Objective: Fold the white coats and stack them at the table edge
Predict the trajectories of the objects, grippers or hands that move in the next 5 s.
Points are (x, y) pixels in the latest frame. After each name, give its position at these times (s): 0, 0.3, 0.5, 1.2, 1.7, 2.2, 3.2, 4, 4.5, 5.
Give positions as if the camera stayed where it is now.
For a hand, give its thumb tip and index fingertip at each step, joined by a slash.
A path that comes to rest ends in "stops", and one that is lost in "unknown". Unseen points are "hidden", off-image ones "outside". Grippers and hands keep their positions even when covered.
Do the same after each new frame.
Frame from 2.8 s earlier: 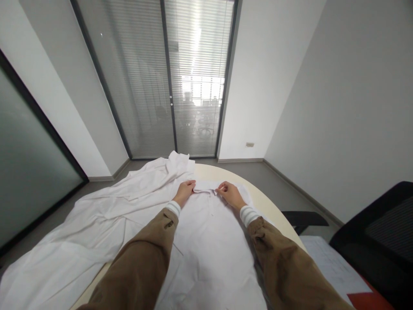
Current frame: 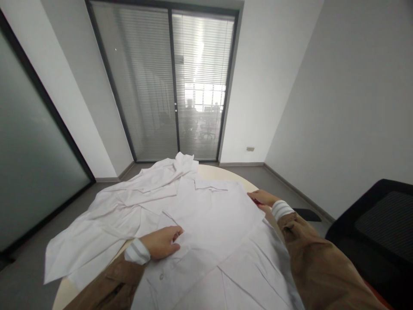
left hand: (178, 247)/(182, 242) (177, 241)/(182, 242) (176, 242)/(181, 243) (181, 244)/(175, 242) (178, 245)/(173, 244) (183, 240)/(172, 243) (181, 248)/(176, 246) (171, 263)/(181, 233) (171, 257)/(167, 247) (178, 242)/(170, 244)
right hand: (246, 194)/(250, 201) (255, 209)/(253, 205) (267, 218)/(250, 206) (263, 211)/(263, 211) (256, 203)/(255, 205) (257, 207)/(258, 210) (251, 200)/(255, 205) (231, 204)/(234, 195) (231, 200)/(234, 193) unknown

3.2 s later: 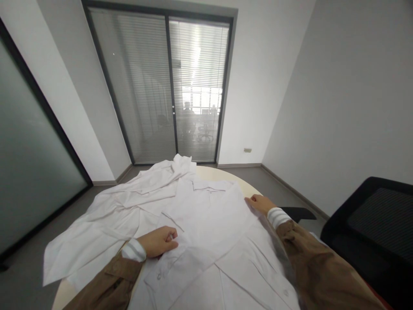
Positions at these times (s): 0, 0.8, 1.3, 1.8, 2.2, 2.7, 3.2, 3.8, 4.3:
left hand: (179, 246)/(174, 245) (169, 261)/(179, 232) (170, 255)/(165, 246) (177, 241)/(169, 243) (176, 240)/(169, 243) (176, 241)/(168, 243) (166, 220)/(165, 211) (172, 215)/(170, 208) (179, 213)/(183, 201)
right hand: (247, 199)/(251, 204) (228, 204)/(231, 195) (228, 200)/(231, 192) unknown

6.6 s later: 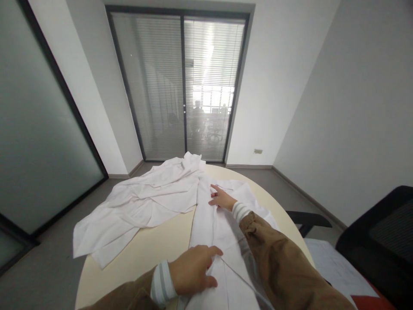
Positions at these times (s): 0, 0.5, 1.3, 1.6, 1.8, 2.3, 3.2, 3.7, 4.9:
white coat: (226, 243) (228, 247) (227, 247) (225, 246) (224, 246) (233, 253) (237, 255) (235, 255) (228, 257)
left hand: (215, 289)/(222, 255) (216, 308)/(226, 303) outside outside outside (215, 251)/(222, 238) (213, 245)/(218, 226) (213, 250)/(220, 231) (211, 248)/(219, 232)
right hand: (208, 205)/(211, 186) (211, 211)/(209, 197) (205, 210)/(204, 198) (197, 214)/(195, 201) (195, 214)/(193, 201) (244, 196)/(247, 193) (259, 204)/(259, 210) (252, 203)/(254, 204) (225, 229)/(230, 228)

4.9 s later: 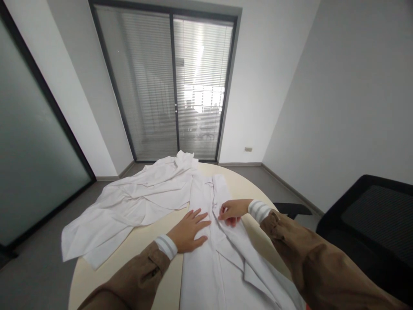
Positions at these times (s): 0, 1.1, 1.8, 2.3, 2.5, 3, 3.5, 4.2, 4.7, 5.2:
white coat: (221, 245) (218, 241) (223, 234) (224, 231) (222, 231) (217, 230) (215, 232) (215, 234) (216, 236) (216, 232)
left hand: (205, 239)/(212, 224) (208, 231)/(215, 223) (225, 247)/(236, 231) (231, 251)/(242, 234) (238, 249)/(243, 241) (228, 287)/(233, 277) (237, 297)/(236, 290) (229, 308)/(225, 305) outside (213, 262)/(221, 237)
right hand: (217, 221)/(222, 220) (223, 224)/(225, 205) (219, 211)/(221, 198) unknown

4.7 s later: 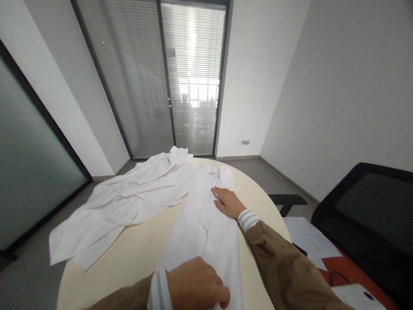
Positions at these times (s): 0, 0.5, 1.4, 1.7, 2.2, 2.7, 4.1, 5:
white coat: (208, 231) (209, 227) (211, 224) (211, 223) (210, 224) (209, 222) (205, 211) (212, 216)
left hand: outside/(221, 309) (204, 258)/(213, 232) (202, 253)/(211, 228) (204, 259)/(215, 231) (209, 288)/(231, 277) (216, 286)/(232, 260) (216, 258)/(230, 254) (216, 257)/(231, 249)
right hand: (216, 201)/(212, 189) (214, 192)/(212, 183) (212, 200)/(210, 183) (212, 196)/(209, 186) (211, 194)/(213, 180) (211, 186)/(212, 178) (199, 170)/(199, 167) (221, 169)/(222, 168)

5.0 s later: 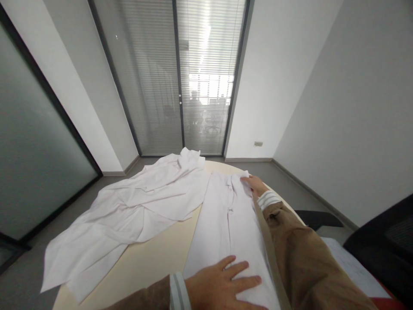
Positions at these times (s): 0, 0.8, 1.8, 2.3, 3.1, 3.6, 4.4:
white coat: (228, 237) (230, 263) (232, 301) (232, 273) (237, 271) (232, 243) (230, 244)
left hand: outside (193, 185)/(200, 190) (203, 266)/(209, 268) (217, 237)/(216, 240) (215, 247)/(208, 256) (215, 235)/(213, 239) (210, 247)/(209, 242)
right hand: (240, 179)/(240, 178) (250, 196)/(257, 194) outside/(257, 308) (250, 267)/(245, 261) (264, 295)/(256, 284) (251, 262)/(245, 253) (261, 268)/(253, 258)

